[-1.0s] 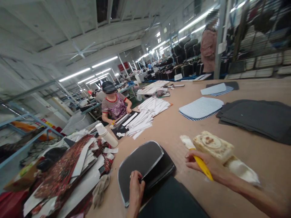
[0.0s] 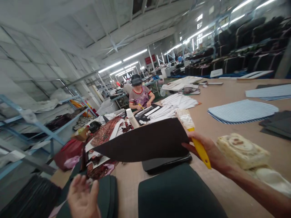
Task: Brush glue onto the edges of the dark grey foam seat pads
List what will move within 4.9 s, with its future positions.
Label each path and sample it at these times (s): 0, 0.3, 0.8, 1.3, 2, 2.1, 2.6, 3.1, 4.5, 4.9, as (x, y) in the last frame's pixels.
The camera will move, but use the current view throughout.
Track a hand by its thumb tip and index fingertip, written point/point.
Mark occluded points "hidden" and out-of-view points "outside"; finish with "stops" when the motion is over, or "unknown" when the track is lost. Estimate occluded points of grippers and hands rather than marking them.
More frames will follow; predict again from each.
yellow-handled glue brush: (201, 143) (209, 152) (265, 182) (227, 189) (224, 194) (224, 195) (219, 192) (219, 193) (216, 208) (216, 209)
dark grey foam seat pad: (160, 147) (159, 147) (179, 147) (162, 194) (175, 207) (176, 207) (176, 206) (176, 205) (175, 208) (175, 210)
left hand: (99, 180)/(79, 176) (123, 202)/(116, 192) outside/(172, 208) (105, 215)/(128, 196) outside/(131, 198) outside/(131, 199) (150, 217)/(132, 198) (150, 217)/(132, 197) outside/(133, 199) outside/(136, 198)

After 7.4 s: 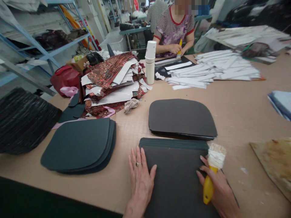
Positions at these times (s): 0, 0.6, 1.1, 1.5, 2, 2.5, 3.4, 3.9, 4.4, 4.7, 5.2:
yellow-handled glue brush: (212, 174) (219, 168) (202, 165) (153, 166) (93, 143) (159, 167) outside (236, 117) (159, 116) (155, 103) (159, 92)
dark green fabric panel: (77, 144) (77, 144) (77, 144) (74, 148) (69, 148) (119, 166) (174, 157) stops
left hand: (154, 163)/(144, 148) (184, 169)/(175, 150) (94, 160)/(94, 153) (81, 159)/(87, 161) (79, 174)/(84, 165) unknown
right hand: (198, 174)/(200, 169) (198, 167)/(200, 162) (190, 169)/(190, 163) (145, 171)/(147, 161) (89, 154)/(86, 146) (156, 191)/(147, 170) (281, 213)/(268, 194) (225, 116)/(211, 115) (153, 119)/(153, 119) (150, 106)/(151, 107) (154, 93)/(158, 97)

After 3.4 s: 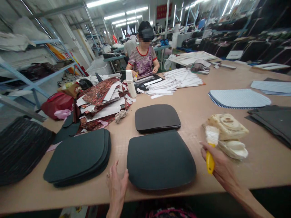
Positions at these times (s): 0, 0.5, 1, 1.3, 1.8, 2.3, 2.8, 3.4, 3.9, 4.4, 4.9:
yellow-handled glue brush: (211, 150) (174, 108) (140, 117) (137, 110) (139, 102) (145, 99) (169, 96) (181, 98) (182, 105) (191, 124) (155, 121)
left hand: (126, 167)/(121, 160) (159, 135)/(156, 127) (153, 128)/(155, 123) (154, 126)/(155, 124) (153, 125)/(156, 124) (154, 125)/(156, 124) (153, 127)/(156, 124) (149, 126)/(156, 124) (149, 126)/(155, 124) (151, 126)/(156, 124) (135, 122)/(139, 117)
right hand: (202, 150)/(200, 146) (167, 108)/(166, 110) (136, 120)/(137, 121) (134, 113)/(135, 113) (136, 103)/(139, 106) (142, 100)/(143, 101) (166, 97)/(167, 98) (175, 97)/(175, 99) (178, 104)/(177, 106) (186, 120)/(185, 122) (149, 119)/(150, 121)

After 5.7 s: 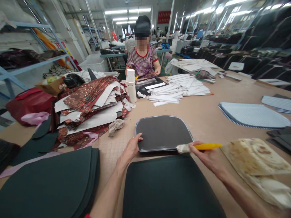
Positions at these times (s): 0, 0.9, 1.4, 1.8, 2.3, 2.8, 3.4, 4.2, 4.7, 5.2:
yellow-handled glue brush: (199, 147) (226, 142) (172, 109) (191, 110) (186, 110) (230, 123) outside outside outside (235, 216)
dark grey foam seat pad: (164, 133) (164, 133) (164, 133) (164, 133) (164, 133) (180, 118) (200, 143) (183, 217) (176, 215) (174, 213)
left hand: (136, 143)/(142, 134) (160, 149)/(166, 135) (158, 146)/(165, 143) (157, 145)/(165, 143) (158, 146)/(165, 143) (158, 131)/(162, 129) outside/(93, 176) outside/(111, 196) outside/(110, 200) outside/(111, 196)
right hand: (190, 146)/(190, 147) (212, 138)/(212, 143) (169, 108)/(168, 109) (185, 109)/(184, 110) (180, 110)/(179, 110) (214, 132)/(215, 117) outside/(281, 168) outside/(235, 197) outside/(221, 196) outside/(216, 196)

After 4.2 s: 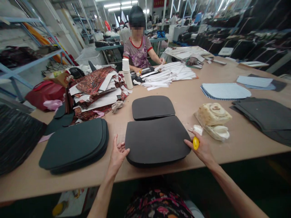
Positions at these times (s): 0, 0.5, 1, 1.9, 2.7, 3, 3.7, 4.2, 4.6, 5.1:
yellow-handled glue brush: (196, 139) (190, 141) (188, 140) (187, 139) (178, 143) (180, 144) (180, 144) (181, 144) (181, 144) (180, 147)
dark grey foam seat pad: (157, 140) (155, 144) (154, 144) (153, 143) (153, 143) (154, 144) (154, 146) (155, 145) (154, 145) (152, 146)
left hand: (130, 147)/(117, 135) (130, 153)/(116, 141) (130, 152)/(117, 140) (157, 165)/(163, 160) (150, 162)/(151, 152) (125, 155)/(124, 151) (129, 152)/(125, 148) (129, 152)/(124, 147) (129, 152)/(125, 147) (134, 144)/(132, 136)
right hand: (185, 139)/(188, 131) (182, 143)/(183, 134) (180, 144)/(180, 135) (181, 143)/(180, 134) (173, 146)/(171, 142) (173, 148)/(172, 142) (173, 148)/(172, 142) (174, 148)/(173, 141) (174, 148)/(173, 141) (175, 148)/(172, 143)

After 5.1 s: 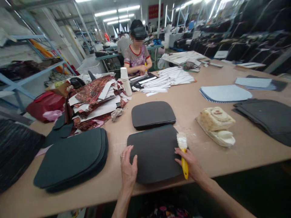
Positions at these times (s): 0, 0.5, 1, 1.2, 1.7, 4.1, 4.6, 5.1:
yellow-handled glue brush: (184, 156) (172, 149) (176, 140) (177, 139) (179, 140) hidden hidden (188, 138)
dark grey foam seat pad: (155, 156) (159, 152) stops
left hand: (135, 155)/(133, 146) (156, 148)/(159, 139) (162, 147)/(161, 138) (158, 143)/(153, 134) (132, 144)/(131, 136) (131, 148)/(126, 139) (131, 148)/(127, 139) (129, 147)/(128, 139)
right hand: (178, 157)/(175, 152) (168, 152)/(165, 150) (170, 143)/(169, 140) (169, 144)/(170, 140) (171, 144)/(172, 141) unknown

